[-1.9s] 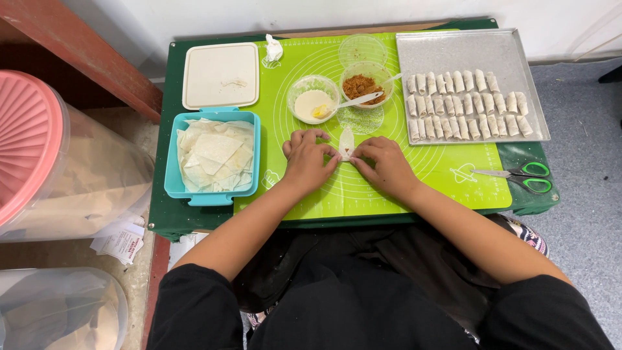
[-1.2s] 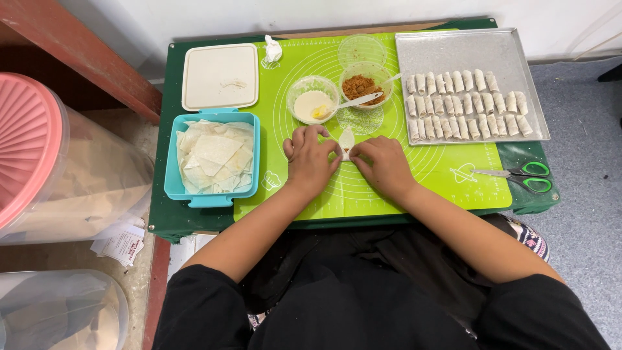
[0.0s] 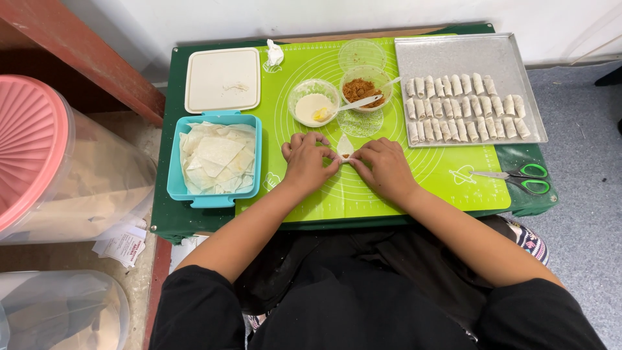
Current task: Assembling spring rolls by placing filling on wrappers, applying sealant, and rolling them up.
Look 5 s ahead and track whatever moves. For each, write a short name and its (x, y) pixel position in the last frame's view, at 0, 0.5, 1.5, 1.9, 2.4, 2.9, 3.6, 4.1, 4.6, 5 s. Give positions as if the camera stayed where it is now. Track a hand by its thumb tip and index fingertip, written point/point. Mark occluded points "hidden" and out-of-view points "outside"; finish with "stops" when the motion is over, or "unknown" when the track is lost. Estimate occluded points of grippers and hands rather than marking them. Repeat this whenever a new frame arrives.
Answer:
left hand: (336, 161)/(334, 163) (336, 158)/(332, 160) (337, 163)/(336, 159) (336, 159)/(335, 157) (337, 155)/(333, 156) (337, 155)/(335, 151) (337, 156)/(335, 155) (338, 151)/(332, 149) (339, 156)/(336, 152) (338, 154)/(336, 153)
right hand: (352, 160)/(355, 160) (355, 155)/(359, 158) (352, 159)/(355, 156) (351, 155)/(354, 154) (351, 150)/(355, 150) (349, 149)/(353, 147) (353, 153)/(356, 153) stops

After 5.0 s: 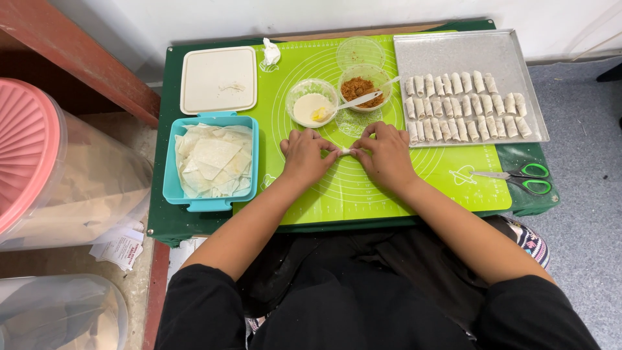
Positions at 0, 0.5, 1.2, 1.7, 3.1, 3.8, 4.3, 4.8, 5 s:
small white spring roll: (345, 152) (344, 150) (343, 148) (348, 150) (371, 113) (406, 103) (448, 82) (523, 60) (520, 64)
left hand: (336, 155)/(334, 154) (337, 152)/(333, 142) (336, 154)/(338, 153) (337, 158)/(340, 156) (362, 131)/(358, 132) (389, 124)/(385, 125) (395, 129)/(391, 123) (385, 130)/(388, 127) (384, 129)/(387, 127)
right hand: (352, 151)/(356, 151) (353, 146)/(357, 144) (355, 152)/(350, 150) (353, 151)/(354, 149) (374, 124)/(372, 119) (423, 118)/(420, 97) (434, 104)/(431, 101) (516, 66)/(520, 60) (508, 72)/(508, 68)

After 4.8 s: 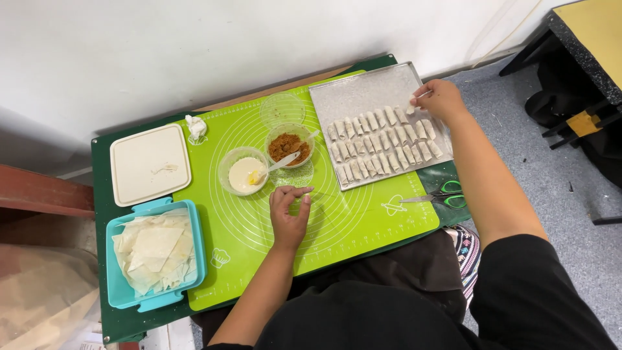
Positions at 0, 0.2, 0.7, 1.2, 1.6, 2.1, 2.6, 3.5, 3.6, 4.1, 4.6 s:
small white spring roll: (411, 109) (411, 111) (411, 112) (411, 112) (411, 121) stops
triangular pastry wrapper: (155, 243) (155, 243) (155, 243) (155, 243) (155, 243) (155, 243) (172, 231) (155, 236) (147, 236) (143, 237) (187, 225)
left hand: (307, 197)/(311, 192) (307, 196)/(310, 192) (307, 196)/(310, 193) (306, 195)/(311, 194) (298, 194)/(304, 193) (212, 208)/(217, 199) (155, 255)/(140, 241) (132, 258)/(125, 251) (125, 256)/(119, 251) (123, 252)/(130, 257) (186, 259)/(156, 225)
right hand: (415, 103)/(417, 97) (411, 107)/(411, 103) (414, 110)/(412, 104) (414, 110)/(413, 104) (419, 100)/(418, 98) (294, 191)/(285, 180) (195, 221)/(194, 218) (162, 236)/(166, 230) (155, 236)/(159, 232) (153, 244)/(126, 202) (180, 218)/(181, 214)

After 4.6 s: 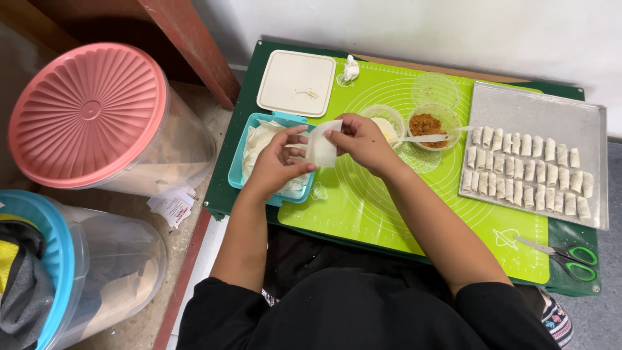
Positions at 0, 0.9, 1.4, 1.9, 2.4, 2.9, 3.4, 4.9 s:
triangular pastry wrapper: (323, 144) (418, 177) (414, 197) stops
pastry brush with yellow head: (413, 139) (413, 139) (413, 139) (413, 139) (419, 125) (421, 112) (417, 109) (408, 117)
left hand: (316, 170)/(303, 129) (408, 173)/(412, 170) (399, 193)/(402, 175) (411, 162)/(408, 160) (415, 152)/(410, 123) (425, 142)/(423, 121) (421, 146)/(416, 122) (416, 149)/(416, 134)
right hand: (328, 134)/(327, 131) (440, 170)/(439, 160) (427, 199)/(429, 183) (469, 156)/(475, 149) (468, 128)/(470, 121) (461, 137)/(454, 135) (463, 124)/(464, 120) (477, 137)/(480, 134)

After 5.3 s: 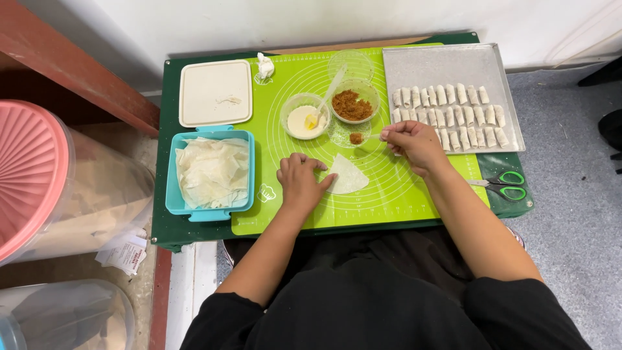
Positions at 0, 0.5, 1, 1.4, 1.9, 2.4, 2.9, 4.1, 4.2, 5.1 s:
small clear plastic spoon: (369, 137) (366, 149) (358, 160) (356, 168) (358, 170) (357, 171) (356, 172) (354, 178) (357, 176) (369, 92)
left hand: (332, 178)/(322, 171) (331, 171)/(325, 171) (328, 177)/(320, 160) (330, 179)/(318, 160) stops
right hand: (383, 135)/(387, 134) (380, 148)/(382, 145) (370, 159)/(373, 153) (367, 165)/(370, 158) (369, 166)/(371, 160) (370, 167)/(370, 164) (373, 167)/(369, 169) (371, 175)/(367, 183) (374, 172)/(369, 178) (378, 92)/(378, 92)

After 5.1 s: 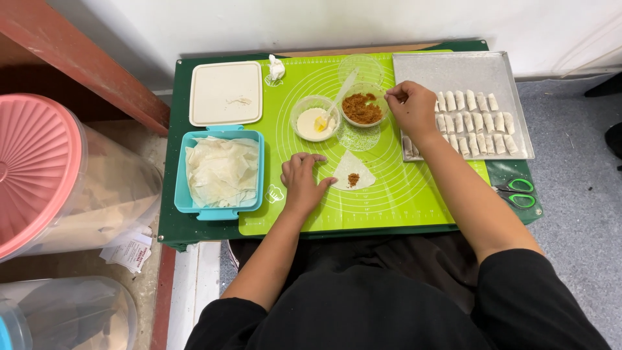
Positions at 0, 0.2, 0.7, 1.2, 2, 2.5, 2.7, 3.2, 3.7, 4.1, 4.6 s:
small clear plastic spoon: (380, 95) (375, 104) (382, 103) (370, 163) (367, 170) (363, 177) (361, 179) (368, 167) (382, 137) (380, 99) hidden
left hand: (333, 180)/(323, 160) (333, 180)/(323, 160) (333, 180)/(323, 160) (333, 180)/(323, 160) (332, 179)/(323, 161) (332, 179)/(323, 160) (331, 179)/(322, 161) (333, 179)/(322, 160) (332, 179)/(322, 160) (335, 179)/(322, 159) (330, 179)/(305, 144)
right hand: (389, 96)/(389, 95) (386, 101)/(388, 98) (397, 102)/(398, 100) (383, 163)/(385, 158) (381, 167)/(381, 165) (378, 174)/(373, 182) (377, 178)/(371, 186) (384, 168)/(384, 170) (395, 140)/(398, 139) (378, 83)/(386, 70) (331, 90)/(333, 90)

